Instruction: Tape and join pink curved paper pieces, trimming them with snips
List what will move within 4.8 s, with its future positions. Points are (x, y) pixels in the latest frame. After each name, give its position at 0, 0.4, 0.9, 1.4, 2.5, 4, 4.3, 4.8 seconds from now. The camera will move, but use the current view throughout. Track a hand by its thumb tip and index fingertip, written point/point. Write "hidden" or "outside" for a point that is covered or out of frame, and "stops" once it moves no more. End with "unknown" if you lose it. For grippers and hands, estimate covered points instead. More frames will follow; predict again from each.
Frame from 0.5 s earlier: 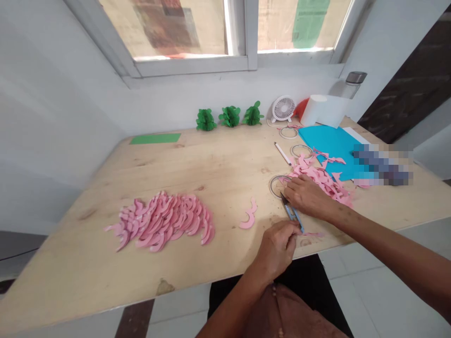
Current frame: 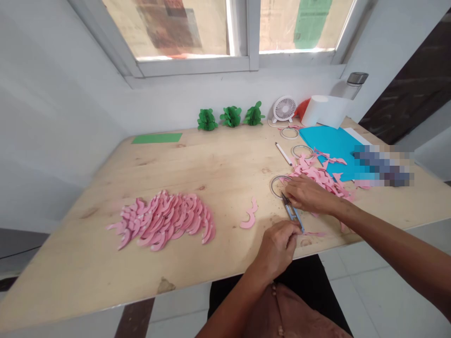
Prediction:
right hand: (289, 195)/(292, 200) (294, 195)/(297, 201) (289, 196)/(292, 200) (288, 194)/(289, 199) (305, 193)/(306, 199) (289, 196)/(292, 202) (294, 195)/(298, 202) (290, 195)/(291, 200)

